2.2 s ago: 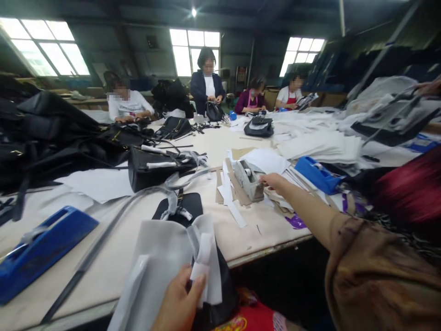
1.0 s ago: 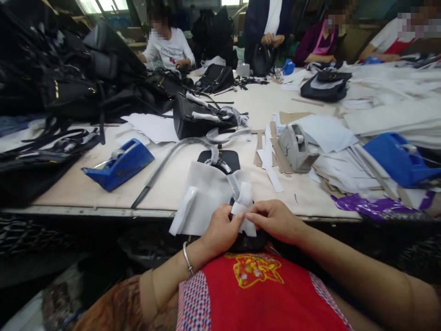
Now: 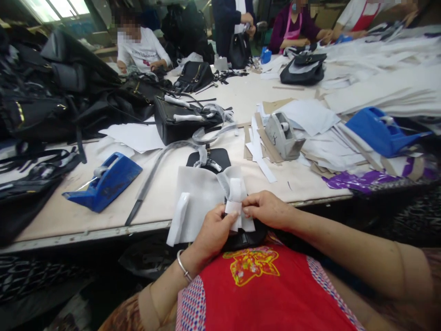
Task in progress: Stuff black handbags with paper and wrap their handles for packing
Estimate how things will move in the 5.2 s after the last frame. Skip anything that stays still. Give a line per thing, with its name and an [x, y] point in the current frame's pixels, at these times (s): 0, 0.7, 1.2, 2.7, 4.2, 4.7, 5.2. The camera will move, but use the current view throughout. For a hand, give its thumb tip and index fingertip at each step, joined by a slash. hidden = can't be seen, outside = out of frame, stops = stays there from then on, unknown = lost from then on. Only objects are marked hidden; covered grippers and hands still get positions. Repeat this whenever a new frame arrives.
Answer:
black handbag with white foam sheet: [212, 200] [211, 197] [211, 202] [206, 207] [216, 205] stops
long black strap in translucent wrap: [160, 160] [160, 160] [160, 160] [135, 76] [270, 44] [280, 78] [278, 86]
left hand: [238, 212]/[241, 213] [239, 210]/[240, 213] [192, 213]/[191, 201] [34, 109]/[29, 80] [201, 179]/[206, 175] [203, 178]/[201, 181] [202, 178]/[202, 181]
right hand: [246, 213]/[243, 218] [238, 206]/[236, 200] [230, 202]/[237, 204] [214, 215]/[212, 215] unknown

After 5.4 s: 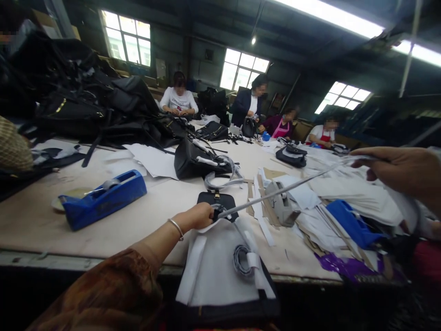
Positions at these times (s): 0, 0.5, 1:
black handbag with white foam sheet: [220, 257] [223, 262] [243, 318]
long black strap in translucent wrap: [293, 186] [301, 173] [285, 182]
left hand: [214, 223]/[210, 226] [213, 203]/[213, 203] [319, 254]/[308, 238]
right hand: [359, 162]/[353, 151] [365, 156]/[364, 145] [301, 194]/[282, 159]

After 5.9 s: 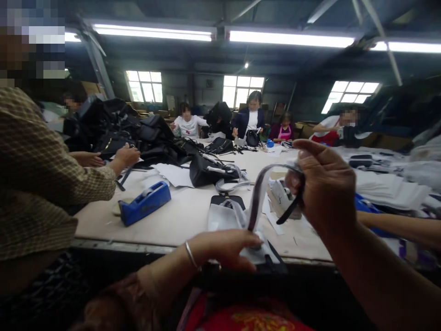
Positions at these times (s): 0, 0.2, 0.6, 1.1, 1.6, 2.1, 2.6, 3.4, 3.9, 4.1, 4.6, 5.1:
long black strap in translucent wrap: [262, 177] [249, 169] [220, 205] [217, 198] [223, 200] [222, 204] [226, 205] [226, 207] [226, 208] [225, 208] [232, 206] [231, 202]
right hand: [296, 152]/[292, 144] [276, 178]/[274, 167] [239, 220]/[239, 208] [247, 248]/[243, 254] [245, 222]/[245, 210] [248, 229]/[236, 227] [250, 232]/[236, 230] [245, 226]/[247, 236] [246, 226]/[248, 235] [244, 232]/[242, 238] [244, 236]/[242, 243] [239, 228]/[239, 236]

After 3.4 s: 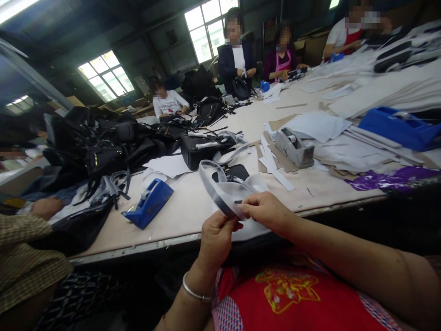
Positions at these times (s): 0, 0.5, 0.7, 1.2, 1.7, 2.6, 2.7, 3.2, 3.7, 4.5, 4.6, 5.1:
long black strap in translucent wrap: [214, 193] [215, 193] [215, 193] [222, 188] [217, 187] [225, 190] [223, 192] [219, 195] [225, 196] [227, 192] [226, 195] [217, 195]
left hand: [238, 216]/[241, 213] [237, 219]/[240, 222] [236, 215]/[238, 216] [237, 214]/[235, 217] [230, 219]/[237, 218] [229, 228]/[236, 230] [230, 230]/[239, 226] [225, 215]/[223, 231] [230, 227]/[237, 221] [227, 220]/[228, 229] [228, 221]/[229, 229] [217, 207]/[220, 215]
right hand: [239, 208]/[244, 218] [242, 205]/[247, 214] [242, 212]/[242, 219] [242, 217]/[242, 225] [229, 216]/[235, 220] [229, 223]/[242, 229] [227, 222]/[239, 225] [229, 223]/[237, 230] [228, 218]/[236, 223] [227, 211]/[237, 220] [226, 211]/[237, 216] [226, 217]/[227, 222]

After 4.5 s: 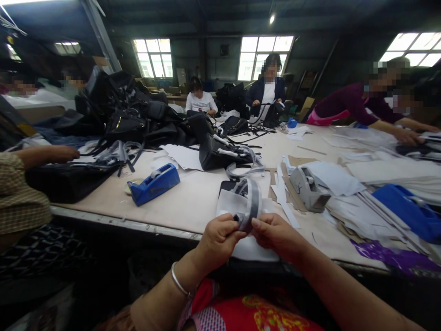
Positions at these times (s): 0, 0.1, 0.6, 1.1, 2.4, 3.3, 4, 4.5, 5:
black handbag with white foam sheet: [248, 235] [248, 235] [248, 235] [248, 235] [229, 199] [242, 212] [248, 204] stops
long black strap in translucent wrap: [252, 204] [250, 206] [240, 203] [237, 205] [231, 195] [241, 202] [238, 209] [238, 203] [238, 203]
left hand: [243, 231]/[241, 240] [243, 232]/[241, 240] [242, 214]/[237, 223] [238, 226]/[240, 225] [230, 201]/[230, 201] [224, 238]/[215, 245] [233, 236]/[230, 238] [227, 233]/[231, 224] [230, 232]/[233, 232]
right hand: [250, 222]/[253, 235] [249, 221]/[253, 230] [242, 227]/[240, 232] [237, 215]/[242, 220] [229, 200]/[232, 206] [237, 203]/[245, 210] [237, 231]/[241, 237] [233, 227]/[232, 235] [236, 233]/[228, 236]

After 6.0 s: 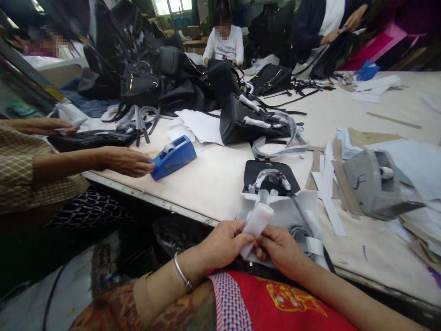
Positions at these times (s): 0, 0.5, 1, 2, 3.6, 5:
black handbag with white foam sheet: [277, 216] [277, 215] [281, 232] [290, 232] [273, 218] [266, 224]
long black strap in translucent wrap: [263, 200] [261, 196] [264, 200] [263, 219] hidden hidden
brown cardboard strip: hidden hidden hidden [302, 245] [261, 236] [252, 261]
left hand: [253, 239]/[258, 240] [252, 234]/[252, 244] [258, 231]/[252, 238] [259, 234]/[252, 235] [247, 237]/[245, 243] [244, 233]/[244, 237]
right hand: [252, 237]/[251, 246] [258, 237]/[251, 239] [323, 197]/[319, 195] [329, 241]/[338, 255] [252, 236]/[256, 240] [232, 228]/[239, 224]

